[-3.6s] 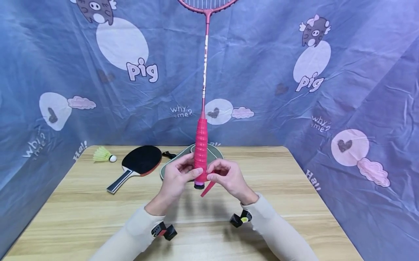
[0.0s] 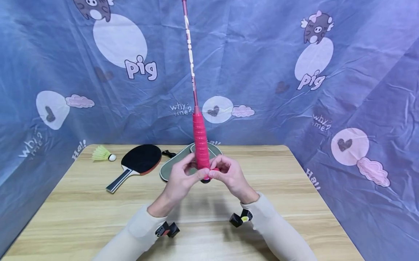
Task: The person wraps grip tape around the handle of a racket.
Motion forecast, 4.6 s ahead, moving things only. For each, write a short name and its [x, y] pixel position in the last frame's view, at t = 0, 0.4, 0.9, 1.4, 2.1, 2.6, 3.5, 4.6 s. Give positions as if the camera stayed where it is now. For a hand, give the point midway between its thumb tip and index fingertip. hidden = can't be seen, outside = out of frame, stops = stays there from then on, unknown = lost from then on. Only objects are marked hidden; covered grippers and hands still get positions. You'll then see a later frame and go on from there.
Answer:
pink badminton racket: [191, 52] [193, 53] [188, 52] [181, 56] [197, 54] [212, 54] [208, 55] [193, 49]

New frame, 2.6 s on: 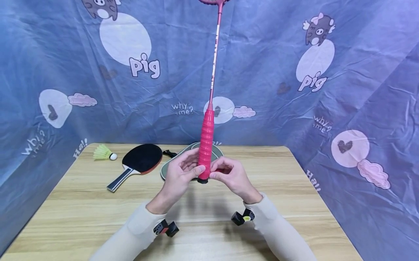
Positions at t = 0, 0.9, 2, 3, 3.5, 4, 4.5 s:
pink badminton racket: [215, 56] [211, 56] [196, 50] [210, 52] [206, 49] [212, 56] [193, 52]

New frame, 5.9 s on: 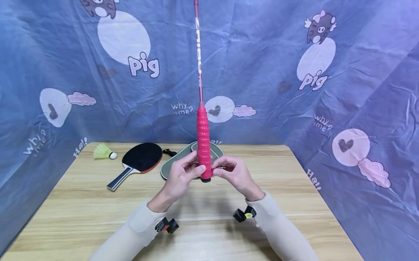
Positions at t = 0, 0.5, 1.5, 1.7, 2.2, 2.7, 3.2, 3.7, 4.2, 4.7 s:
pink badminton racket: [199, 49] [205, 52] [230, 79] [245, 93] [246, 122] [230, 141] [216, 166] [208, 186] [202, 198] [201, 202]
red grip tape: [204, 144] [205, 146] [200, 162] [199, 167] [187, 175] [168, 185] [148, 197] [140, 206] [135, 212] [134, 211]
left hand: [210, 160] [209, 161] [199, 174] [196, 179] [182, 186] [161, 193] [140, 203] [131, 212] [126, 217] [125, 213]
right hand: [215, 171] [217, 170] [230, 128] [242, 113] [280, 100] [320, 109] [326, 133] [308, 168] [297, 190] [292, 200]

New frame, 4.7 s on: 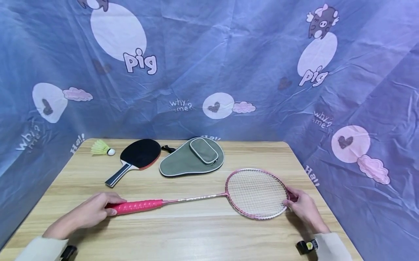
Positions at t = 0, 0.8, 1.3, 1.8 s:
left hand: [123, 210] [122, 207] [122, 206] [116, 185]
right hand: [291, 196] [290, 199] [290, 200] [302, 181]

